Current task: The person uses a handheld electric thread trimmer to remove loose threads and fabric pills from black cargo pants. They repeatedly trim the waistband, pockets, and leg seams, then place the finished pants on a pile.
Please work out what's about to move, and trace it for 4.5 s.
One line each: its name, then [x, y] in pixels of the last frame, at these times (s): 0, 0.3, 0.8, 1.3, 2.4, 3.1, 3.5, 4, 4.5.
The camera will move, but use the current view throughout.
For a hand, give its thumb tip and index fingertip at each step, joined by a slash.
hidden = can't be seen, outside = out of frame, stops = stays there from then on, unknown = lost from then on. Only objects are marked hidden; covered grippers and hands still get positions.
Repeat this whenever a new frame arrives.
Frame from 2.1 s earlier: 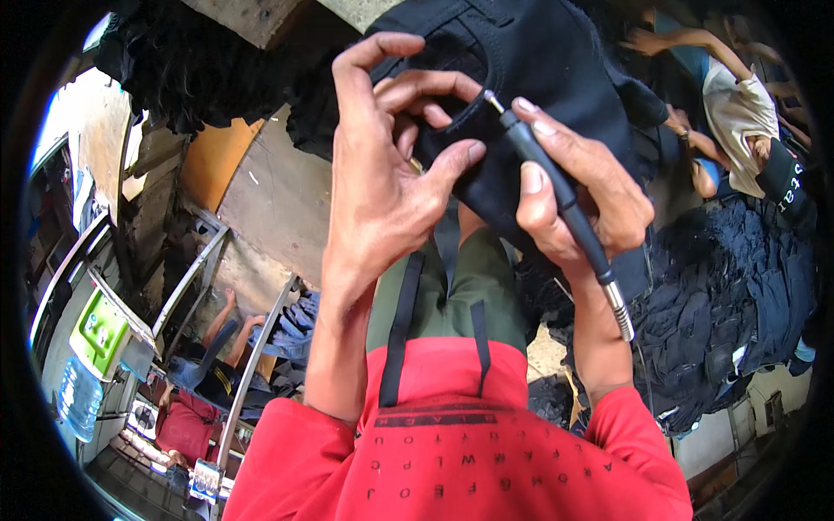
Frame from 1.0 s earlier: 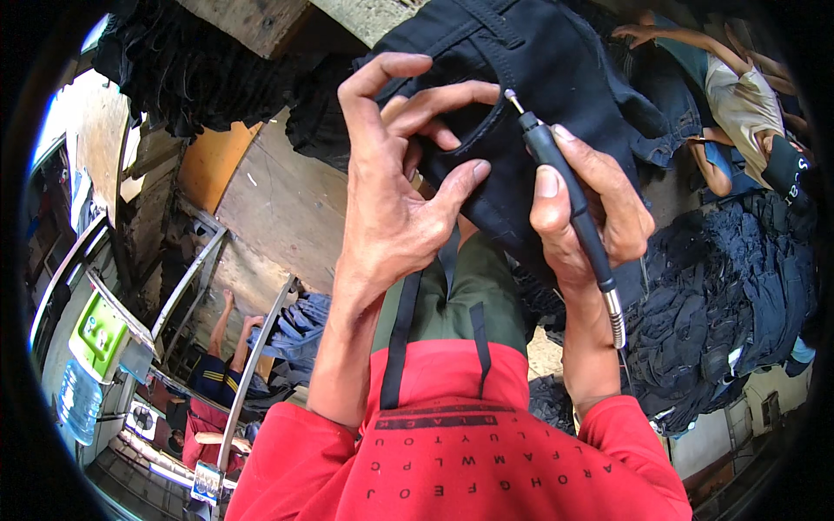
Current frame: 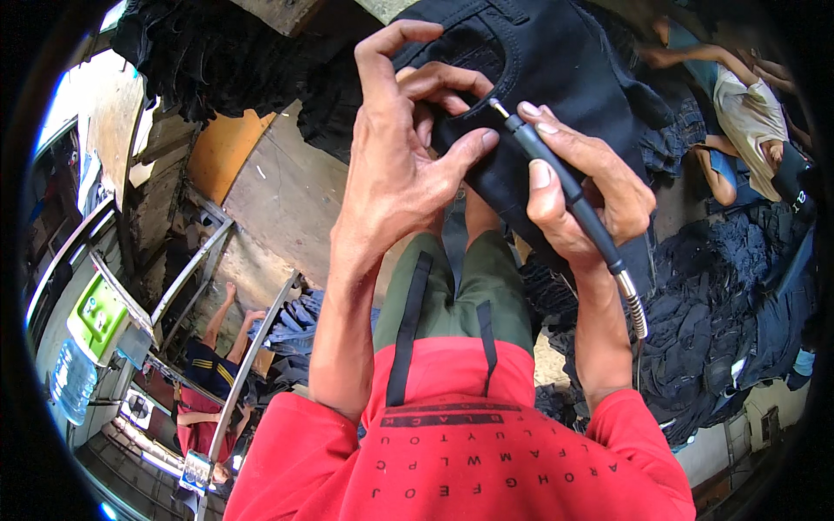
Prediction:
black pen-shaped electric trimmer: [573, 199] [570, 214] [621, 244] [607, 242] [571, 222] [657, 202] [536, 193] [504, 177] [501, 173]
black cargo shorts: [554, 85] [555, 85] [573, 113] [581, 126] [534, 43] [515, 57] [502, 35] [494, 38] [486, 35]
left hand: [502, 140]/[430, 32] [486, 142]/[431, 33] [515, 88]/outside [539, 142]/[536, 101] [450, 25]/outside [431, 36]/[318, 28] [423, 57]/[353, 54] [428, 62]/[368, 20] [431, 49]/[364, 20]
right hand: [546, 158]/[547, 122] [533, 169]/[538, 137] [592, 215]/[634, 207] [576, 216]/[632, 215] [543, 194]/[584, 171] [617, 141]/[647, 128] [508, 143]/[514, 105] [478, 134]/[472, 103] [473, 133]/[471, 97]

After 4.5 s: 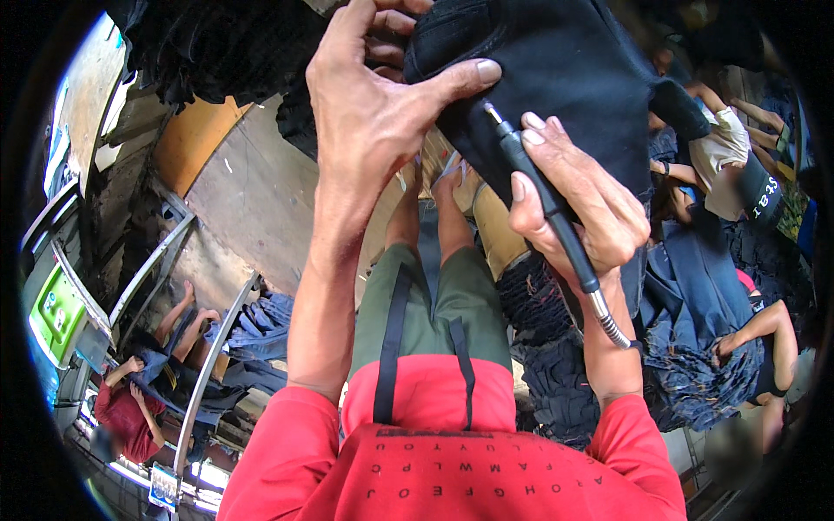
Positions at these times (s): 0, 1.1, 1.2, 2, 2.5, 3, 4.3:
black pen-shaped electric trimmer: [550, 211] [569, 228] [566, 225] [566, 225] [579, 218] [574, 224] [584, 261]
black cargo shorts: [554, 72] [554, 94] [554, 94] [553, 92] [558, 83] [556, 89] [561, 111]
left hand: [496, 71]/[425, 19] [501, 77]/[430, 21] [499, 76]/[429, 21] [494, 71]/[424, 18] [505, 60]/[426, 17] [509, 55]/[429, 17] outside
right hand: [523, 165]/[534, 132] [541, 188]/[551, 157] [540, 181]/[551, 148] [550, 191]/[553, 159] [560, 180]/[565, 146] [552, 185]/[565, 153] [567, 228]/[573, 201]

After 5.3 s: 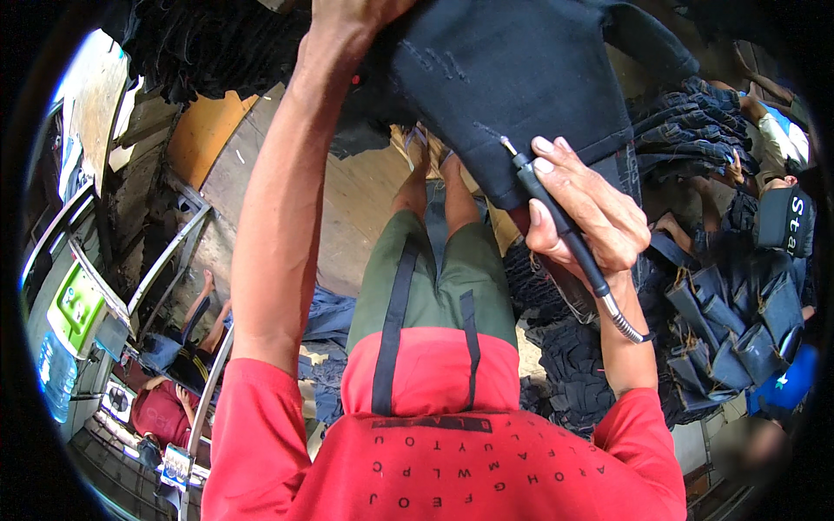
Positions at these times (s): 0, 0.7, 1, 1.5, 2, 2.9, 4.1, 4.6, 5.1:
black pen-shaped electric trimmer: [564, 229] [550, 194] [538, 185] [549, 208] [543, 217] [554, 233] [557, 272] [560, 268] [568, 264]
black cargo shorts: [515, 72] [499, 68] [488, 63] [499, 72] [498, 73] [499, 74] [501, 84] [502, 88] [500, 91]
left hand: outside outside outside outside outside outside [491, 198]/[484, 180] stops
right hand: [540, 190]/[543, 159] [532, 158]/[533, 124] [520, 146]/[521, 111] [525, 169]/[531, 136] [530, 189]/[529, 153] [542, 204]/[547, 168] [539, 241]/[542, 219] [544, 237]/[548, 214] [559, 235]/[563, 204]

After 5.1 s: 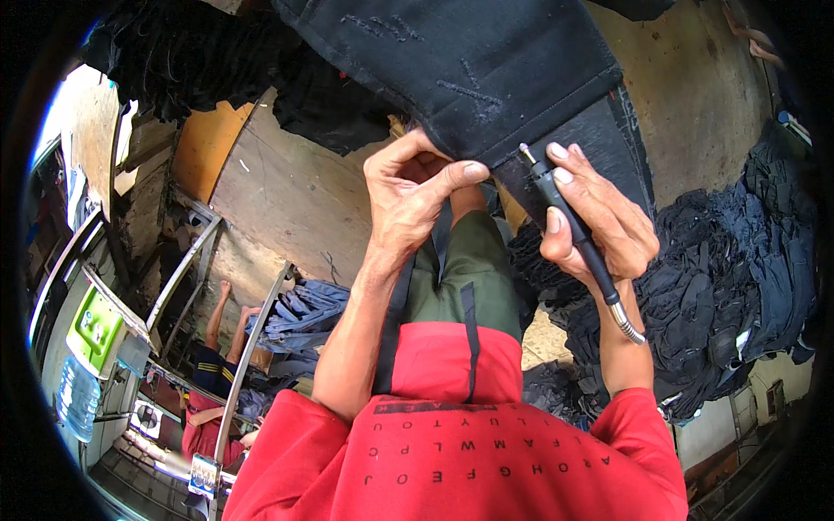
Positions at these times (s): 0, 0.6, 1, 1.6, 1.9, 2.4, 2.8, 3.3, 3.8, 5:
black pen-shaped electric trimmer: [576, 233] [610, 215] [586, 229] [594, 220] [600, 214] [610, 209] [619, 205] [627, 201] [629, 195] [597, 158]
black cargo shorts: [476, 52] [477, 44] [477, 47] [478, 49] [477, 49] [475, 48] [473, 44] [468, 45] [464, 44] outside
left hand: [483, 168]/[468, 144] [474, 158]/[467, 134] [476, 155]/[466, 131] [473, 155]/[464, 131] [471, 155]/[463, 133] [468, 155]/[460, 130] [469, 157]/[461, 133] [472, 157]/[461, 135] [472, 159]/[460, 134] outside
right hand: [564, 201]/[562, 165] [587, 183]/[590, 148] [563, 196]/[564, 164] [583, 189]/[584, 152] [591, 184]/[592, 146] [600, 177]/[601, 140] [602, 168]/[611, 135] [612, 163]/[626, 128] [616, 161]/[630, 128] [550, 112]/[621, 100]

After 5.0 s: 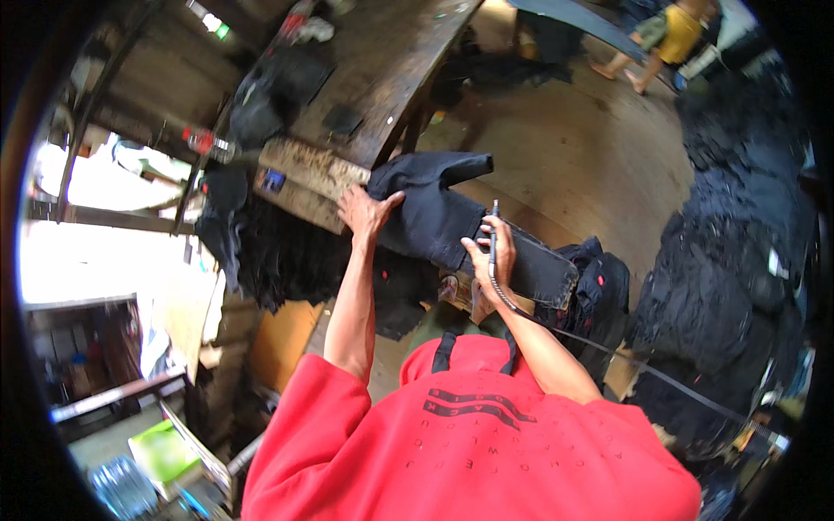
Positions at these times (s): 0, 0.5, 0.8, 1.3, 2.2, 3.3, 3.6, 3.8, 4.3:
black pen-shaped electric trimmer: [494, 245] [513, 239] [616, 314] [613, 347] [596, 373] [608, 342] [583, 326] [541, 296] [542, 267]
black cargo shorts: [424, 208] [474, 226] [589, 293] [536, 334] stops
black cargo shorts with red tag: [400, 293] [400, 293] [400, 293] [400, 293] [400, 293] [615, 304] [601, 297] [549, 284] [487, 255]
left hand: [401, 195]/[360, 186] [413, 191]/[426, 194] [537, 257]/[524, 250] [507, 314]/[502, 305] [406, 335]/[397, 315] [599, 288]/[630, 273] [568, 257]/[605, 257] [525, 229]/[572, 229] [451, 224]/[445, 194]
right hand: [467, 240]/[487, 218] [507, 244]/[517, 225] [616, 296]/[632, 284] [601, 327]/[613, 319] [595, 341]/[596, 334] [596, 318]/[616, 322] [575, 321]/[589, 313] [518, 302]/[532, 288] [515, 265]/[530, 253]

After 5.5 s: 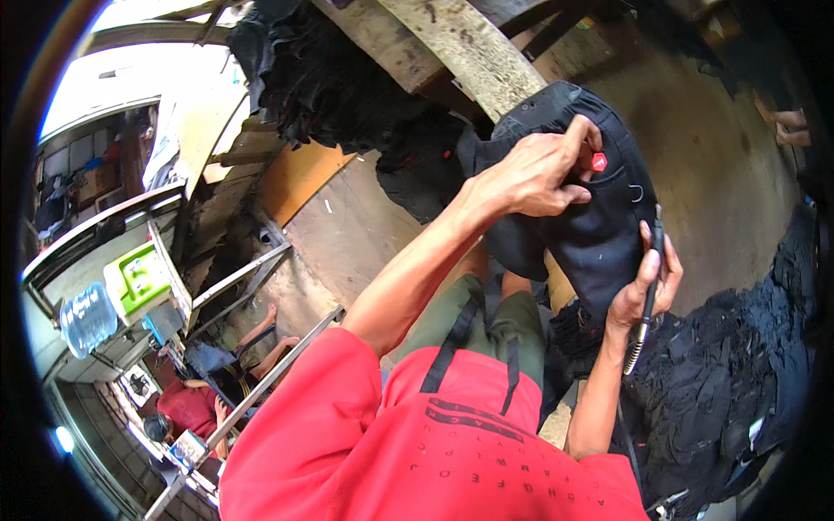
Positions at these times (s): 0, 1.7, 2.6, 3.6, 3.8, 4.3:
black pen-shaped electric trimmer: [653, 280] [603, 256] [608, 250] [607, 255] [614, 252] [617, 251]
black cargo shorts with red tag: [586, 208] [595, 215] [586, 208] [573, 194] [577, 201] [578, 203]
left hand: [585, 197]/[593, 147] [585, 205]/[590, 142] [577, 200]/[580, 123] stops
right hand: [656, 252]/[664, 232] [596, 235]/[608, 213] [601, 232]/[613, 209] [597, 229]/[613, 210] [606, 232]/[621, 210] [610, 231]/[626, 209]

